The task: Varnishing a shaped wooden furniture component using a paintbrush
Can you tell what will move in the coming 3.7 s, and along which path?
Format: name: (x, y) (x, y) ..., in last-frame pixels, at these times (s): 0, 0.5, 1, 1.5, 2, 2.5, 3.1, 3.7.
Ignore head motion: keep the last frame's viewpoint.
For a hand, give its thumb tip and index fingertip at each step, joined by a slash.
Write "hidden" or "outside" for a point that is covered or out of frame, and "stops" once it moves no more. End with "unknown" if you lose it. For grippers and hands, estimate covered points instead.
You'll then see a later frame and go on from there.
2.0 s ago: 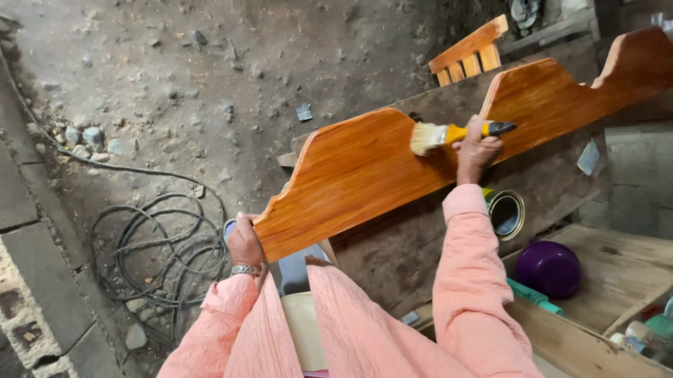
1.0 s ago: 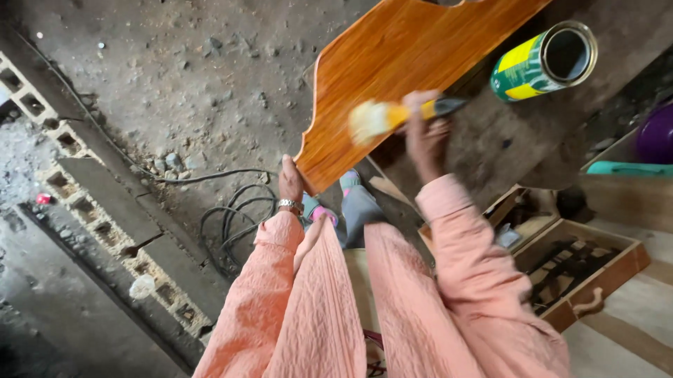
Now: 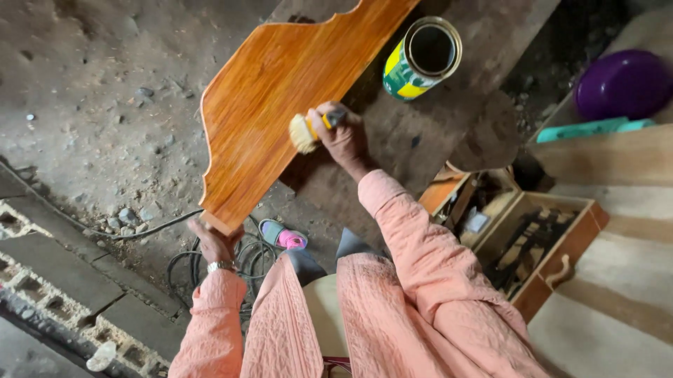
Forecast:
yellow-handled paintbrush: (316, 126) (495, 16) (637, 114) (612, 83) outside outside outside (357, 46)
green and yellow varnish can: (422, 59) (422, 59) (422, 59) (422, 59) (422, 59) (434, 49) (440, 56) (421, 110)
left hand: (192, 212)/(217, 219) (316, 259)/(317, 258) (319, 255)/(316, 253) (401, 212)/(385, 201) (461, 87)/(398, 71) (456, 66)/(403, 49) (457, 84)/(411, 52) (443, 120)/(397, 109)
right hand: (306, 113)/(312, 114) (530, 7)/(499, 15) outside/(652, 122) (660, 80)/(630, 84) outside outside outside (367, 33)/(363, 21)

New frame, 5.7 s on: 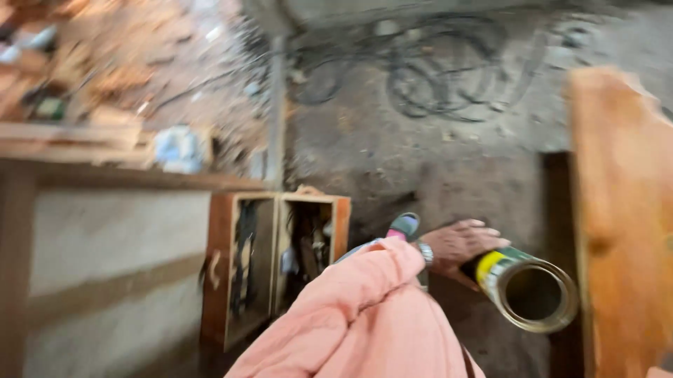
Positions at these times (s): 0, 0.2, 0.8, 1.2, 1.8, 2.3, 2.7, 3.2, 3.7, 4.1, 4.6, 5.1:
green and yellow varnish can: (526, 289) (533, 283) (542, 300) (522, 283) (547, 350) stops
left hand: (481, 293)/(506, 242) (482, 294)/(508, 240) (515, 320)/(530, 280) (527, 316)/(558, 271) (522, 344)/(586, 319) (559, 201)/(566, 175) (551, 132)/(554, 111) (542, 141)/(562, 123) (547, 147)/(566, 129) (550, 148)/(569, 128) (549, 151)/(564, 133) (555, 149)/(568, 132)

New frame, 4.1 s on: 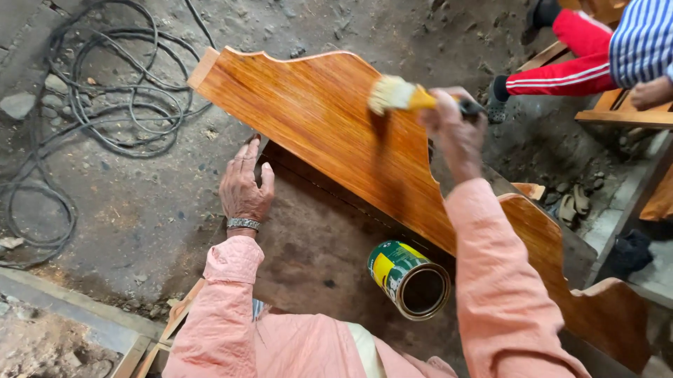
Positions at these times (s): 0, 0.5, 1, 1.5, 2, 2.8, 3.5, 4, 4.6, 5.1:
yellow-handled paintbrush: (422, 100) (425, 97) (393, 105) (445, 142) (466, 206) (501, 273) (505, 284) (505, 281) (503, 283) (483, 265)
left hand: (264, 166)/(256, 140) (267, 166)/(258, 143) (268, 164)/(260, 142) (270, 164)/(262, 143) (269, 163)/(261, 144) (267, 159)/(258, 143) (311, 233)/(274, 189) (327, 263)/(310, 221) (332, 274)/(315, 230) (327, 274)/(314, 232)
right hand: (436, 94)/(431, 98) (439, 92)/(438, 93) (409, 99)/(408, 103) (459, 139)/(460, 140) (477, 201)/(476, 202) (517, 273)/(513, 272) (521, 289)/(514, 288) (522, 286)/(512, 288) (519, 287)/(510, 288) (501, 268)/(495, 269)

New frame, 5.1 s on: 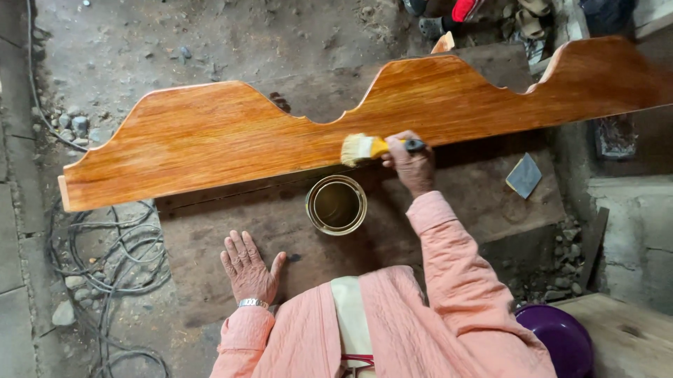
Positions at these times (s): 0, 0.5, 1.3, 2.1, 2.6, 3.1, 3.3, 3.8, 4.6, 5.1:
yellow-handled paintbrush: (379, 148) (426, 133) (417, 138) (414, 134) (464, 146) (414, 125) (494, 120) (557, 103) (585, 113) (407, 111)
left hand: (283, 257)/(243, 235) (283, 257)/(242, 235) (284, 256)/(243, 236) (286, 257)/(246, 235) (285, 258)/(244, 237) (295, 253)/(250, 241) (308, 252)/(261, 250) (324, 247)/(279, 254) (328, 242)/(286, 252) (325, 242)/(287, 252)
right hand: (392, 138)/(392, 143) (439, 125)/(438, 130) (433, 134)/(431, 135) (428, 131)/(426, 128) (477, 134)/(476, 137) (428, 115)/(427, 118) (510, 111)/(505, 111) (573, 98)/(571, 98) (602, 106)/(598, 107) (417, 104)/(418, 105)

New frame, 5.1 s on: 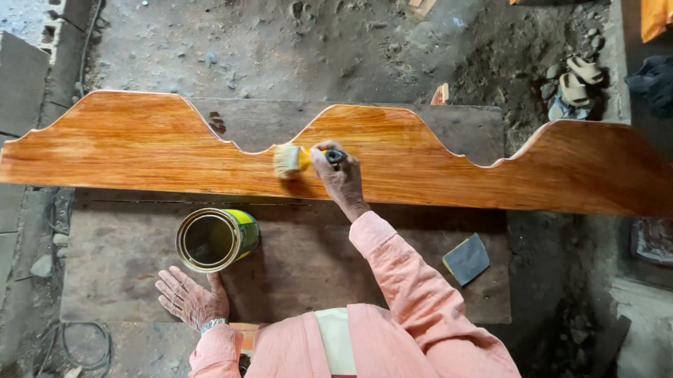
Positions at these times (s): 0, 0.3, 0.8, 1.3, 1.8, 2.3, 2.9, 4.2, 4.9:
yellow-handled paintbrush: (305, 159) (420, 169) (375, 171) (519, 213) (278, 166) (465, 145) (412, 121) (372, 104) (398, 150)
left hand: (211, 271)/(170, 270) (209, 272)/(169, 270) (208, 271)/(169, 270) (210, 270)/(170, 268) (208, 272)/(171, 267) (204, 273)/(169, 269) (204, 274)/(168, 269) (244, 269)/(186, 261) (264, 254)/(216, 241)
right hand: (318, 153)/(319, 154) (436, 163)/(434, 163) (389, 173)/(397, 170) (542, 205)/(537, 207) (291, 161)/(293, 157) (476, 133)/(474, 137) (424, 110)/(424, 113) (390, 106)/(387, 109) (412, 153)/(412, 148)

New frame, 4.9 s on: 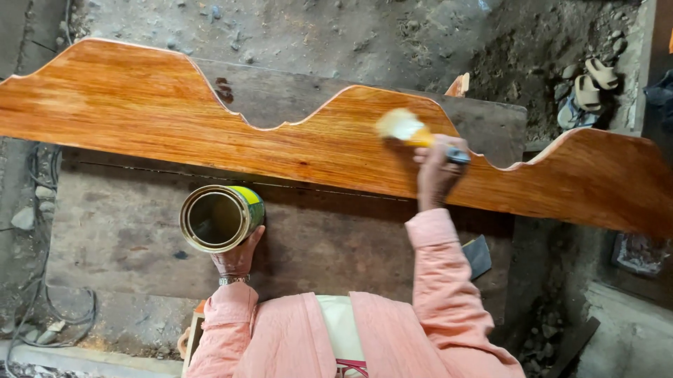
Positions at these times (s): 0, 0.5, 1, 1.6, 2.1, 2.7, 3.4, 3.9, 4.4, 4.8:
yellow-handled paintbrush: (421, 139) (519, 177) (347, 203) (293, 219) (304, 215) (338, 211) (303, 234) (309, 220) (305, 226) (308, 217)
green and yellow varnish can: (222, 217) (274, 216) (288, 217) (292, 219) (300, 220) stops
left hand: (267, 231)/(218, 214) (301, 232)/(264, 212) (316, 225)/(264, 197) (320, 230)/(273, 204) (324, 232)/(275, 205) (326, 235)/(274, 204) (326, 249)/(274, 206) stops
right hand: (436, 143)/(436, 138) (538, 182)/(542, 176) (365, 200)/(371, 196) (275, 216)/(283, 215) (304, 213)/(308, 213) (355, 206)/(357, 206) (315, 248)/(317, 245) (326, 239)/(326, 233) (319, 241)/(321, 237) (322, 235)/(323, 230)

